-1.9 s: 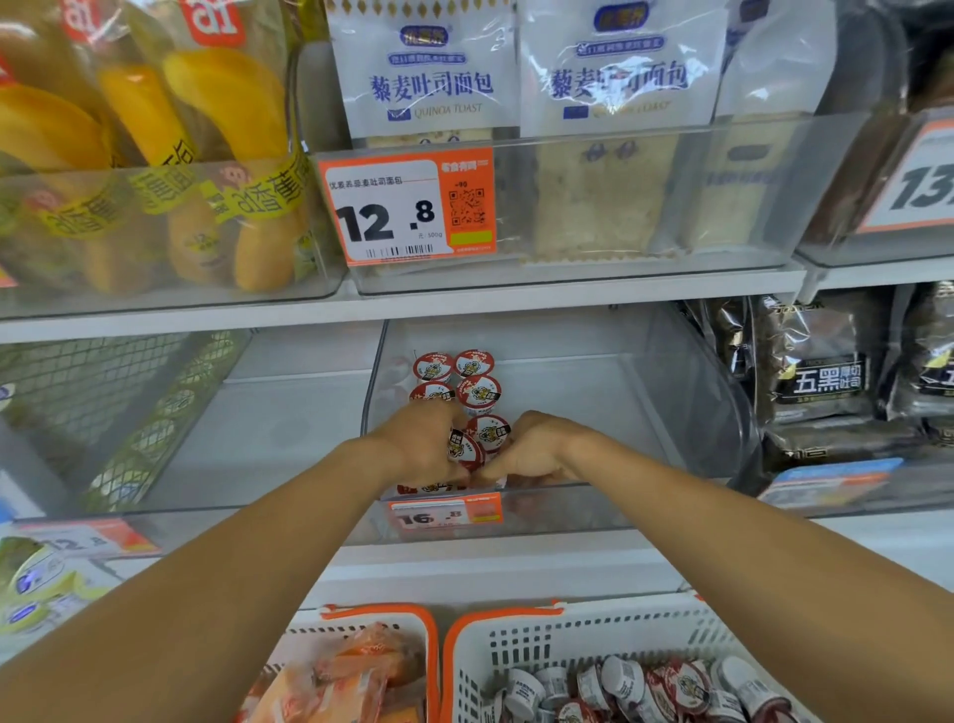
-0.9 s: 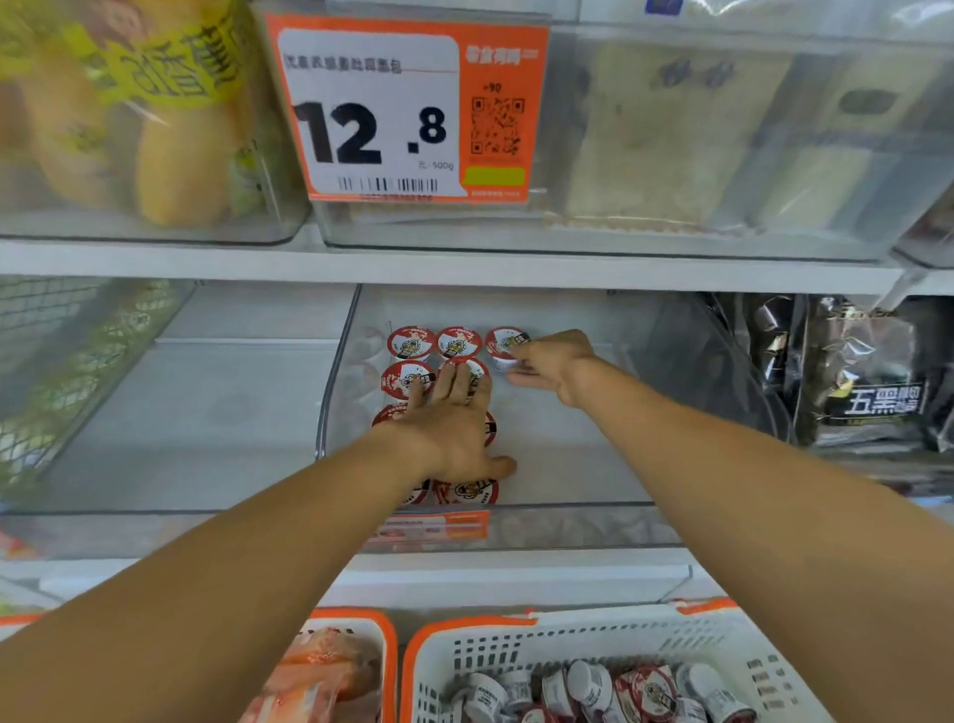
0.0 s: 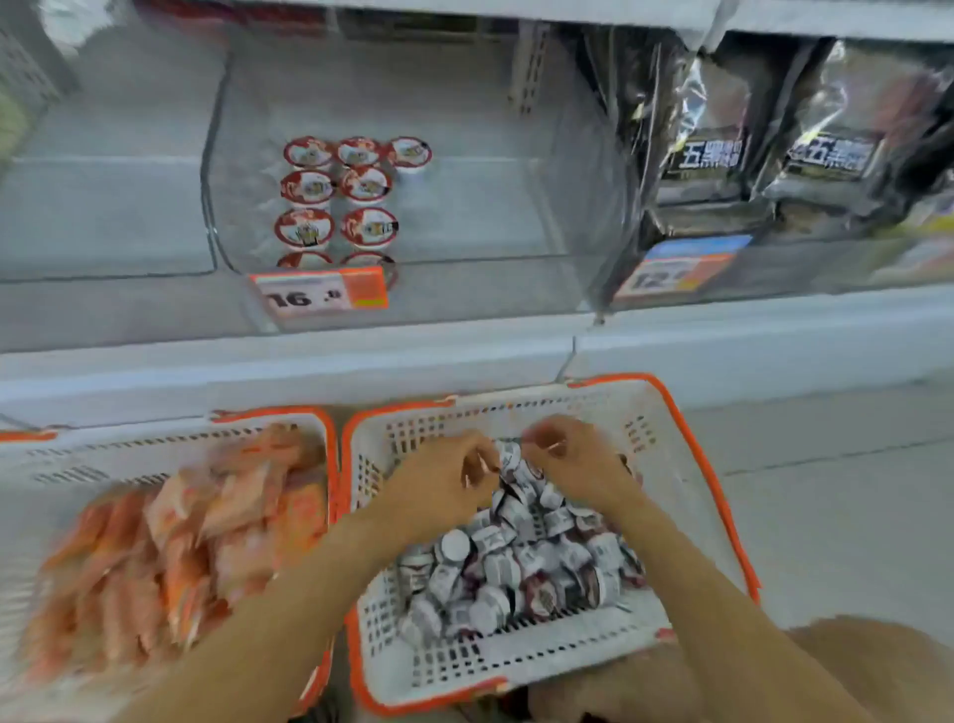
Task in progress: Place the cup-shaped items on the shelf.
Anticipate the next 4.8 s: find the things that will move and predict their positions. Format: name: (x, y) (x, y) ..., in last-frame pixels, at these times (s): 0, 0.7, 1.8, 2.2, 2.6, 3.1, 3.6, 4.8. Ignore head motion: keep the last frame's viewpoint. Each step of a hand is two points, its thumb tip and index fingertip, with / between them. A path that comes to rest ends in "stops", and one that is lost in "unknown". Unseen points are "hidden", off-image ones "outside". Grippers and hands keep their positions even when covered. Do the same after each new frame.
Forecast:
small white cup with red lid: hidden hidden (511, 598) (514, 582) (512, 583) (509, 582) (517, 531) (415, 188)
small white cup with red lid: hidden hidden (540, 616) (535, 622) (526, 624) (510, 619) (516, 555) (441, 213)
small white cup with red lid: hidden hidden (477, 621) (491, 617) (479, 597) hidden hidden (366, 191)
small white cup with red lid: hidden hidden (433, 642) (454, 639) (438, 627) (432, 637) (416, 608) (340, 227)
left hand: (500, 477)/(501, 468) (453, 642)/(455, 574) (478, 620)/(459, 617) (486, 617)/(475, 616) (469, 609)/(468, 590) (476, 585)/(434, 586) (460, 567)/(451, 567) (355, 176)/(366, 154)
right hand: (523, 446)/(525, 441) (497, 610)/(510, 537) (520, 605)/(524, 583) (518, 612)/(520, 591) (506, 615)/(504, 583) (495, 606)/(495, 588) (501, 533)/(514, 499) (426, 199)/(433, 211)

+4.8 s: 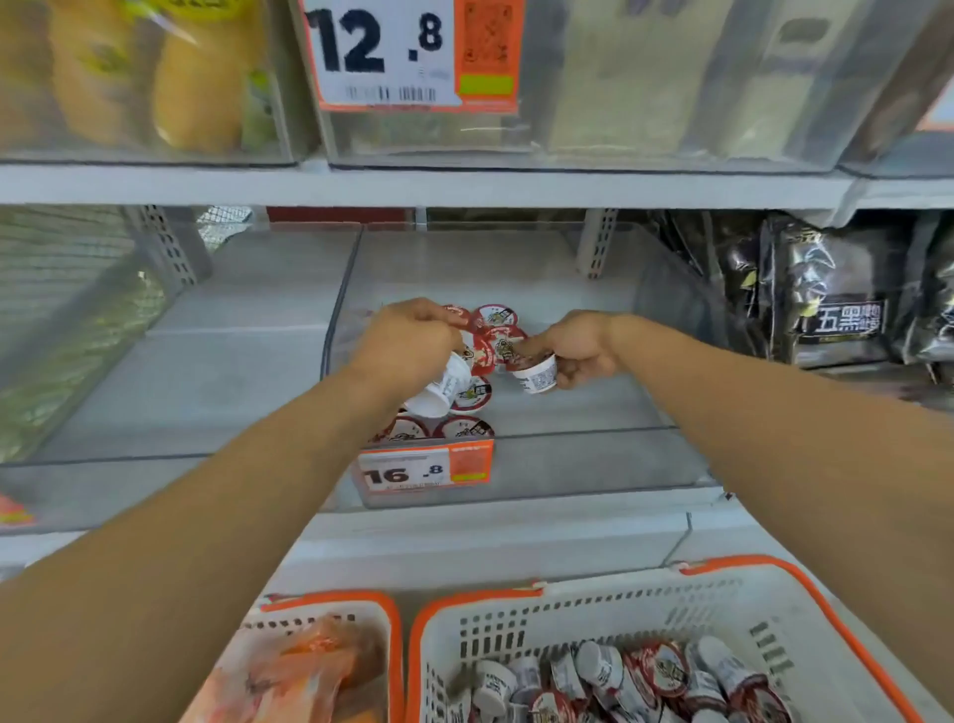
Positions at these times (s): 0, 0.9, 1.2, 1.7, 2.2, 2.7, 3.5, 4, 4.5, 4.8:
small white cup with red lid: (534, 370) (532, 391) (523, 394) stops
small white cup with red lid: (473, 353) (477, 337) (489, 336) (536, 342) (527, 437) stops
small white cup with red lid: (440, 388) (450, 378) (463, 372) (482, 356) (520, 361) (543, 328) (544, 323) stops
left hand: (462, 340)/(474, 319) (464, 317)/(462, 308) (487, 323)/(473, 309) (492, 290)/(499, 311) (553, 334)/(516, 318) (536, 408)/(507, 340) (532, 405)/(505, 333) (662, 623)/(654, 638) outside outside
right hand: (515, 356)/(522, 367) (520, 386)/(498, 351) (521, 398)/(506, 352) (538, 341)/(532, 337) (545, 327)/(546, 344) (546, 317)/(557, 323) (545, 321)/(557, 324) (682, 649)/(680, 639) outside outside

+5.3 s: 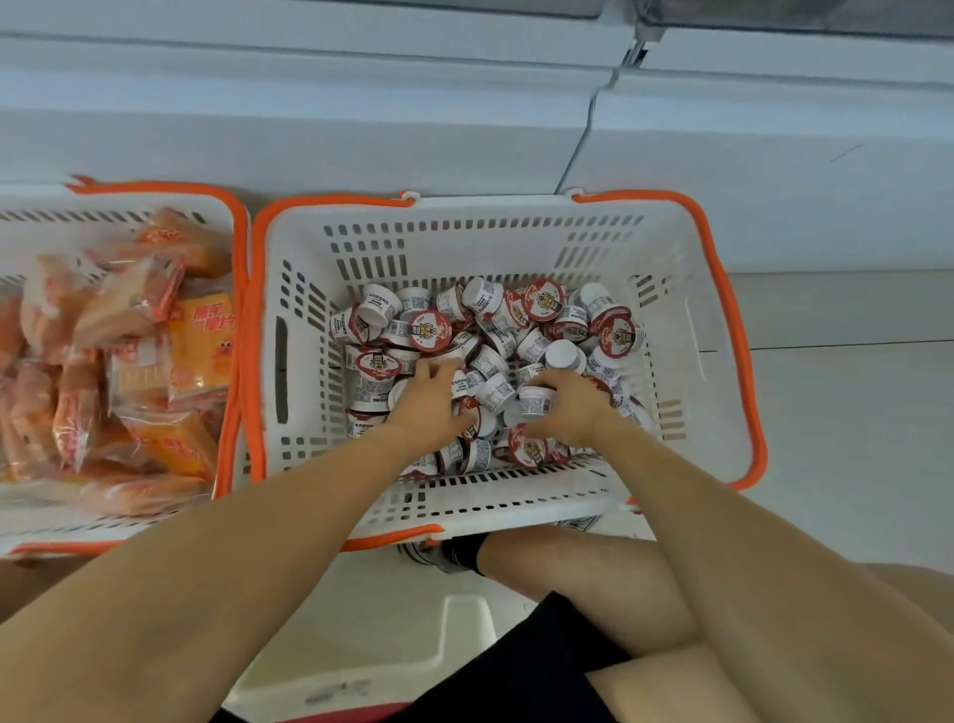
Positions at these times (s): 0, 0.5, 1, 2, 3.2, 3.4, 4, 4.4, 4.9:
small white cup with red lid: (535, 401) (520, 414) (519, 409) outside outside stops
small white cup with red lid: (529, 447) (530, 458) (524, 452) outside outside stops
small white cup with red lid: (464, 385) (446, 406) (435, 409) outside outside outside outside stops
small white cup with red lid: (415, 437) (411, 445) (399, 439) outside outside outside outside outside outside
left hand: (474, 417)/(457, 363) (433, 417)/(435, 395) (438, 408)/(419, 410) outside outside outside outside outside outside
right hand: (522, 433)/(529, 394) (526, 436)/(530, 429) (517, 441)/(517, 410) outside outside outside outside outside outside

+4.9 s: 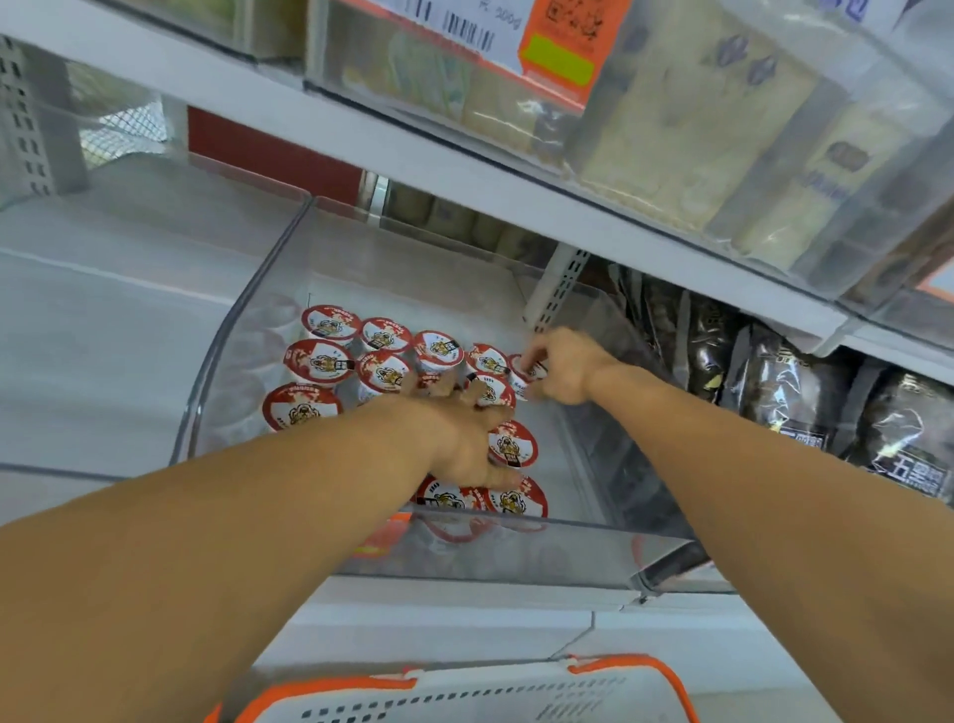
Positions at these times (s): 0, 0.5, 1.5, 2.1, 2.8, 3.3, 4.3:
small white cup with red lid: hidden hidden hidden outside outside outside (543, 412)
small white cup with red lid: hidden hidden hidden hidden outside outside (502, 374)
small white cup with red lid: hidden hidden hidden hidden hidden outside (461, 425)
left hand: (521, 474)/(509, 400) (520, 474)/(508, 403) outside outside outside outside (517, 391)/(512, 362)
right hand: (526, 391)/(524, 366) (512, 387)/(527, 364) outside outside outside outside (541, 441)/(535, 371)

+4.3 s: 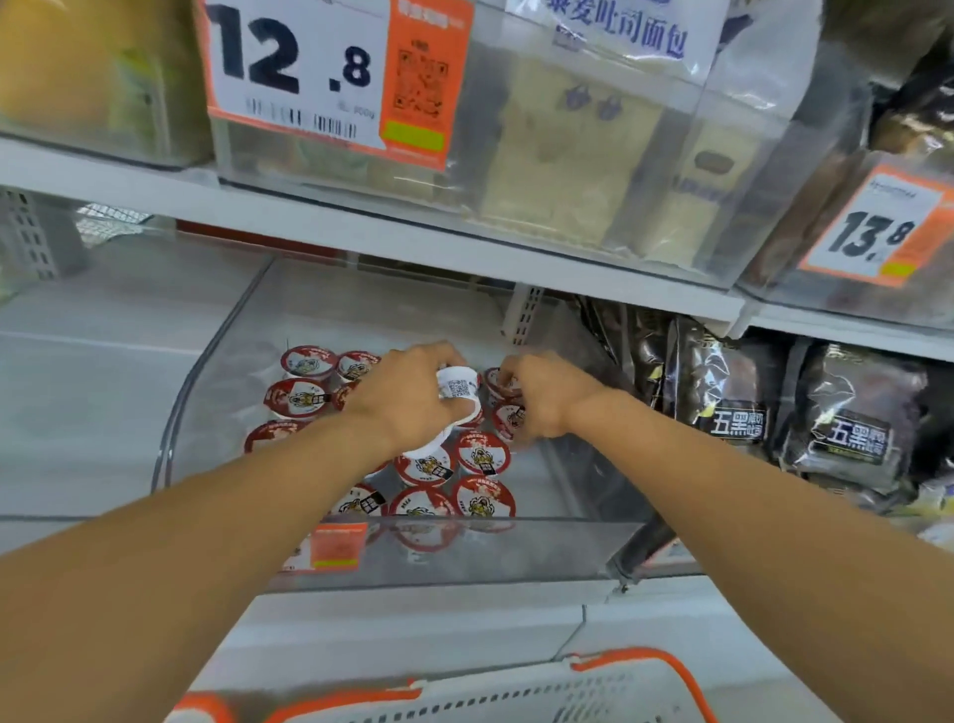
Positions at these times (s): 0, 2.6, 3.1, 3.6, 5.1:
small white cup with red lid: (458, 389) (551, 521) stops
small white cup with red lid: (428, 440) (523, 465) (523, 474) hidden hidden
right hand: (512, 446)/(503, 382) (491, 507)/(465, 445) (481, 512)/(457, 458) (457, 487)/(448, 418) outside

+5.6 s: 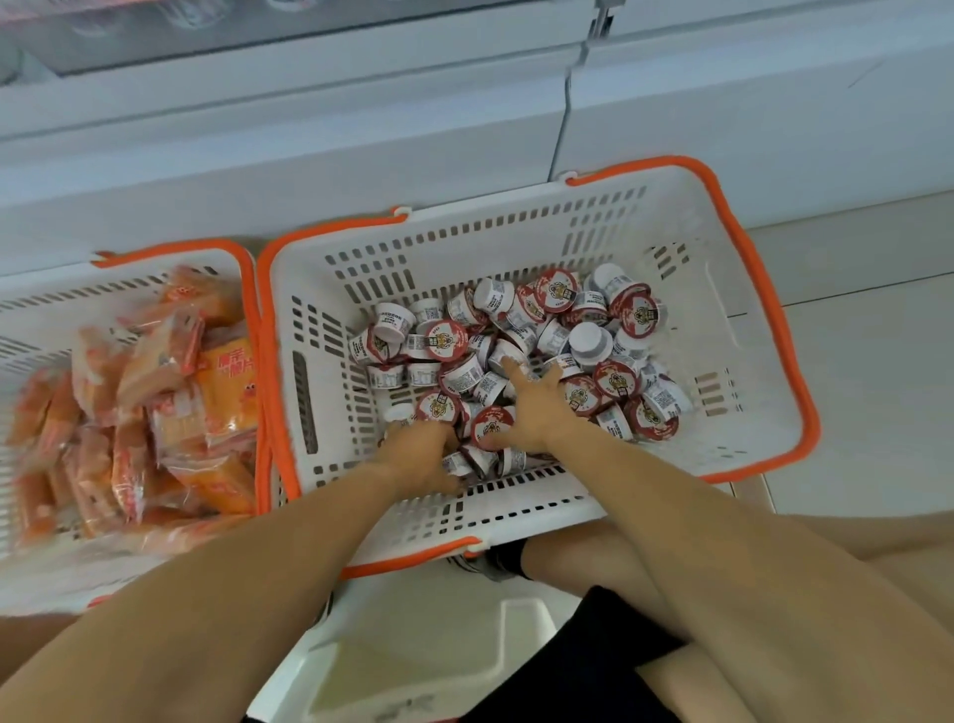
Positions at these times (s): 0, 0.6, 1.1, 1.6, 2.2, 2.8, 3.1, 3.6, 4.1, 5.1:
pair of white cups with red lids: hidden (451, 423) (460, 393) (449, 424) (443, 437) (447, 440) (445, 440) (420, 440) (419, 433) outside
small white cup with red lid: hidden hidden hidden hidden (505, 420) (506, 413) (506, 375) (519, 390) (471, 370) outside
left hand: (464, 484)/(453, 450) (441, 403)/(446, 402) (478, 380)/(456, 396) (461, 412)/(440, 421) (455, 424)/(434, 431) (458, 426)/(439, 431) (456, 423)/(441, 431) (432, 429)/(417, 431) (429, 415)/(412, 423) outside
right hand: (482, 443)/(506, 358) (509, 420)/(512, 391) (539, 358)/(554, 356) (503, 360)/(526, 364) (499, 424)/(507, 373) (500, 410)/(524, 410) (495, 371)/(521, 368) (520, 371)/(513, 362) (464, 371)/(485, 353) outside

